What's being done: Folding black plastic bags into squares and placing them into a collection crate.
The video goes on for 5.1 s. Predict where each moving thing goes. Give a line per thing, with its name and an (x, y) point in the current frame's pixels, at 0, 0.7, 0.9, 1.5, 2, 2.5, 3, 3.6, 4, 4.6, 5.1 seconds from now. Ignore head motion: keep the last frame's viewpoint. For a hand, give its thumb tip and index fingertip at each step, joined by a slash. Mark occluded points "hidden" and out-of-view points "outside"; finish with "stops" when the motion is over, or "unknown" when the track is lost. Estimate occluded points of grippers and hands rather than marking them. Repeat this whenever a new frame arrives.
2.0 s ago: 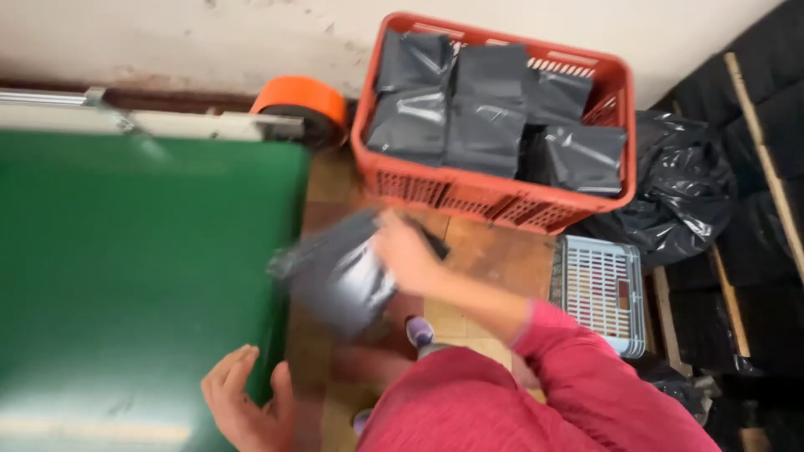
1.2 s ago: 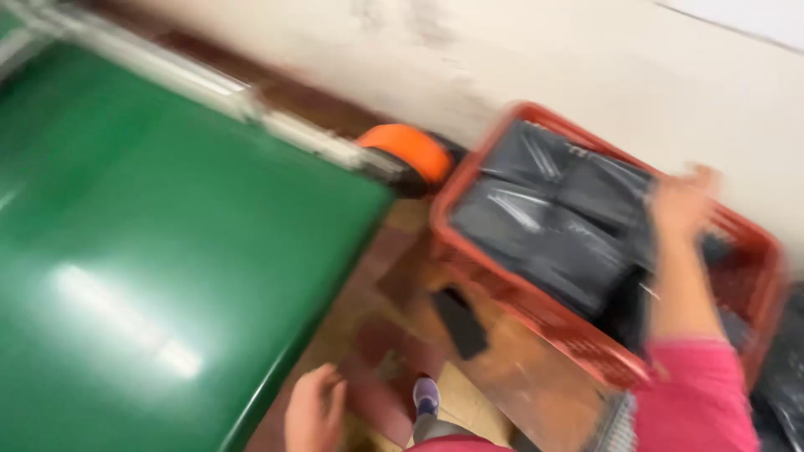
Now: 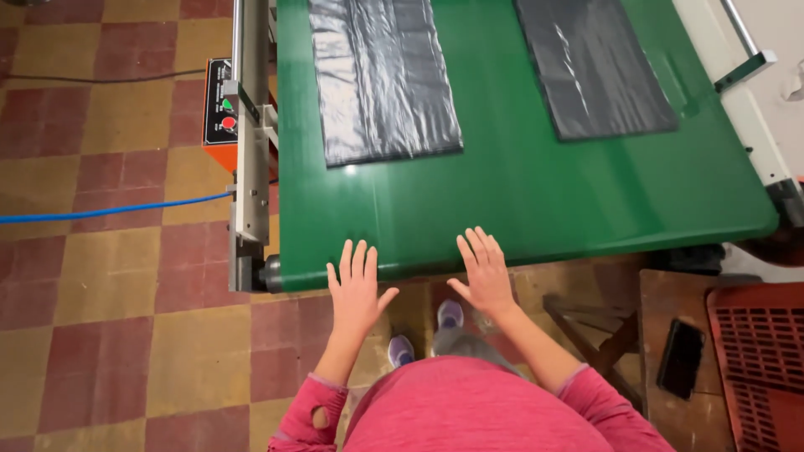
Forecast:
black plastic bag: (383, 75) (409, 176) (410, 169) (409, 157) (401, 181) (408, 190) (442, 199) (427, 199) stops
black plastic bag: (593, 63) (593, 63) (593, 63) (593, 63) (593, 63) (593, 63) (593, 63) (593, 63) outside (713, 98) (695, 95)
left hand: (395, 289)/(371, 250) (345, 290)/(341, 279) (341, 167)/(335, 165) (372, 125)/(355, 106) (292, 156)/(345, 165) (354, 243)/(350, 239) (410, 175)/(400, 190) (545, 246)/(568, 227) (620, 270)/(644, 258) (562, 114)/(550, 117) (570, 106)/(554, 96)
right hand: (450, 282)/(462, 237) (483, 278)/(472, 268) (471, 159)/(472, 152) (438, 127)/(440, 112) (448, 197)/(444, 195) (395, 240)/(384, 213) (461, 218)/(450, 213) (580, 286)/(580, 274) (629, 302)/(618, 291) (670, 125)/(678, 125) (619, 121)/(626, 102)

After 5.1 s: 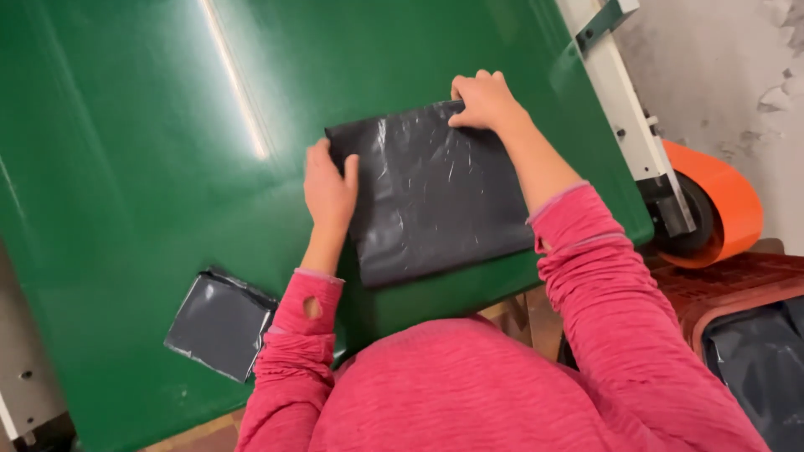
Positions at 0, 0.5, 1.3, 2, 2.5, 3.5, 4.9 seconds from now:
black plastic bag: (221, 325) (221, 325) (221, 325) (221, 325) (221, 325) (304, 382) hidden
black plastic bag: (433, 195) (425, 229) (440, 244) (473, 243) (285, 319) (312, 392) hidden
left hand: (355, 156)/(333, 145) (318, 213)/(360, 204) (392, 293)/(390, 295) (455, 221)/(435, 207) (240, 336)/(220, 330) (296, 378)/(290, 369) (411, 400)/(405, 384)
right hand: (450, 124)/(455, 94) (487, 235)/(483, 228) (435, 305)/(421, 280) (494, 264)/(493, 260) (321, 321)/(326, 287) (331, 378)/(337, 358) outside

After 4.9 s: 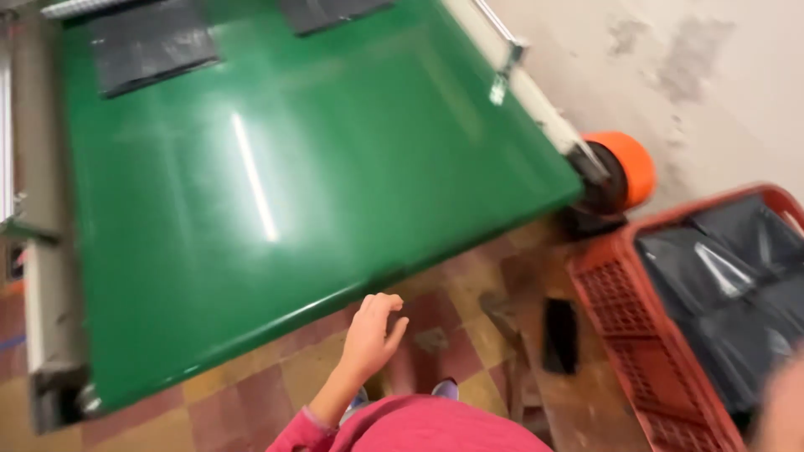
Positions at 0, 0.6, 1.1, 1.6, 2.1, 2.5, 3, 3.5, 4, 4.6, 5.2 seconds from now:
black plastic bag: (153, 44) (153, 44) (126, 256) (196, 247) (199, 234) (171, 261) (178, 283) (259, 271) (259, 264) (263, 257) (263, 257)
black plastic bag: (333, 13) (333, 13) (333, 13) (333, 13) (333, 13) (333, 13) (333, 13) (333, 13) (333, 13) (423, 140) (411, 157)
left hand: (402, 320)/(396, 303) (228, 370)/(194, 338) (180, 405)/(173, 389) (130, 242)/(129, 241) (149, 227)/(127, 222) (91, 282)/(157, 268) (166, 350)/(154, 335) (225, 266)/(240, 285) (267, 266)/(248, 241) (434, 263)/(444, 250) (342, 137)/(338, 141)
right hand: (746, 341)/(753, 331) (275, 344)/(262, 298) (286, 345)/(279, 335) (237, 199)/(236, 191) (245, 201)/(242, 188) (238, 247)/(222, 237) (248, 307)/(235, 291) (294, 313)/(283, 305) (391, 315)/(386, 317) (510, 280)/(519, 268) (450, 116)/(457, 104)

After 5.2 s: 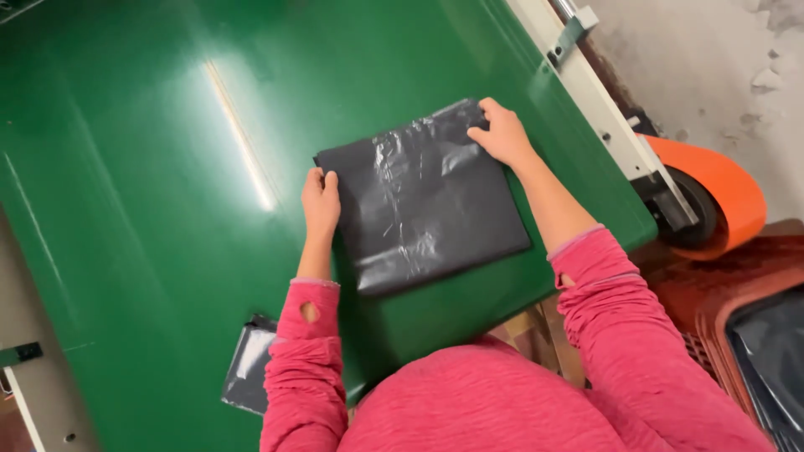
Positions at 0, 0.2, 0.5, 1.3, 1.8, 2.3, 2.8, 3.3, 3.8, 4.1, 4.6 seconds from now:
black plastic bag: (251, 367) (251, 367) (251, 367) (251, 367) (251, 367) (251, 367) (251, 367) (268, 390) (368, 427) outside outside
black plastic bag: (423, 197) (422, 208) (420, 210) (431, 231) (450, 241) (468, 243) (306, 343) (295, 357) (367, 404) outside outside
left hand: (333, 173)/(329, 174) (328, 176)/(324, 179) (373, 199)/(363, 194) (395, 302)/(384, 282) (412, 224)/(424, 251) (425, 241)/(415, 237) (261, 376)/(241, 371) (256, 372)/(224, 362) (360, 413)/(358, 397) outside outside
right hand: (470, 130)/(479, 110) (443, 128)/(442, 89) (441, 143)/(439, 129) (453, 281)/(437, 258) (474, 291)/(468, 288) (498, 266)/(499, 267) (334, 366)/(335, 334) (303, 389)/(315, 355) (385, 418)/(396, 382) outside outside

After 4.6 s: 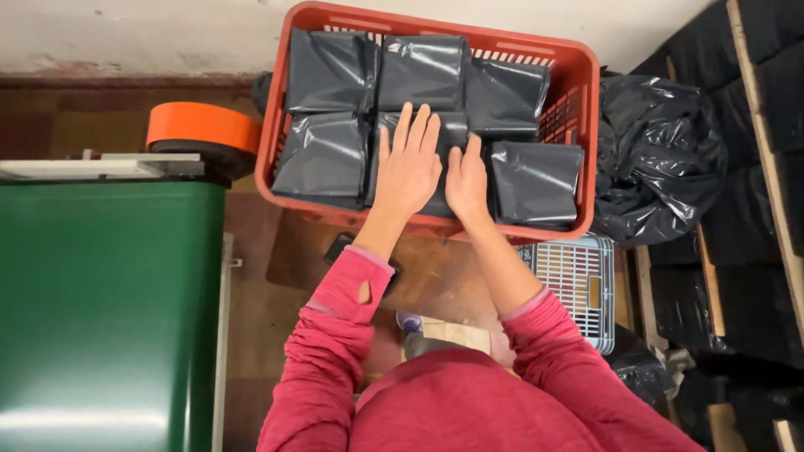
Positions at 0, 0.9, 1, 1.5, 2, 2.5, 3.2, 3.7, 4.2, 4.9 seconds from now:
black plastic bag: (421, 157) (396, 185) (396, 185) hidden hidden hidden hidden hidden hidden hidden
left hand: (434, 160)/(432, 119) (309, 389)/(280, 376) outside outside outside outside outside outside outside outside
right hand: (456, 150)/(465, 130) (315, 346)/(303, 328) (276, 424)/(253, 409) outside outside outside outside outside outside outside

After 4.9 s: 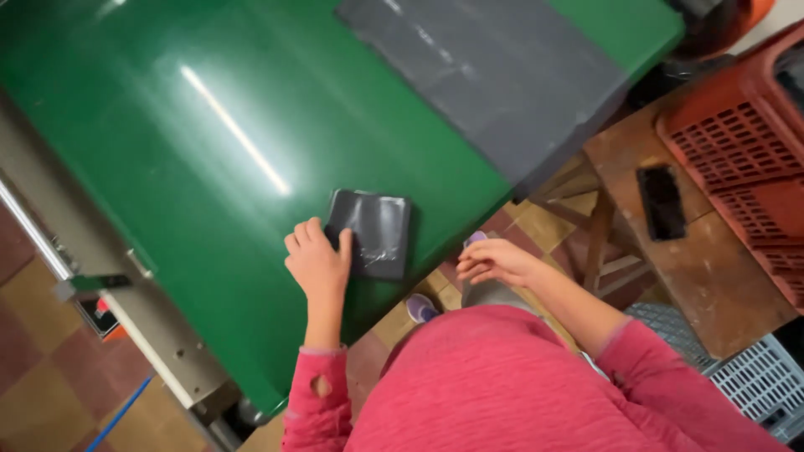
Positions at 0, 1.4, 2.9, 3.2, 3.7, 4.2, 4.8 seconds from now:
black plastic bag: (369, 234) (367, 225) (367, 225) (367, 225) (367, 225) (374, 245) (420, 233)
black plastic bag: (490, 75) (478, 45) (524, 89) (525, 79) (540, 73) (367, 237) (428, 237)
left hand: (354, 227)/(330, 223) (390, 56)/(382, 61) (509, 119)/(502, 135) (488, 77)/(480, 100) (522, 73)/(503, 74) (350, 217)/(325, 227) (405, 208)/(387, 198)
right hand: (477, 241)/(461, 241) outside (524, 160)/(507, 144) (547, 112)/(539, 112) (557, 108)/(563, 105) (408, 226)/(406, 202) (436, 226)/(449, 186)

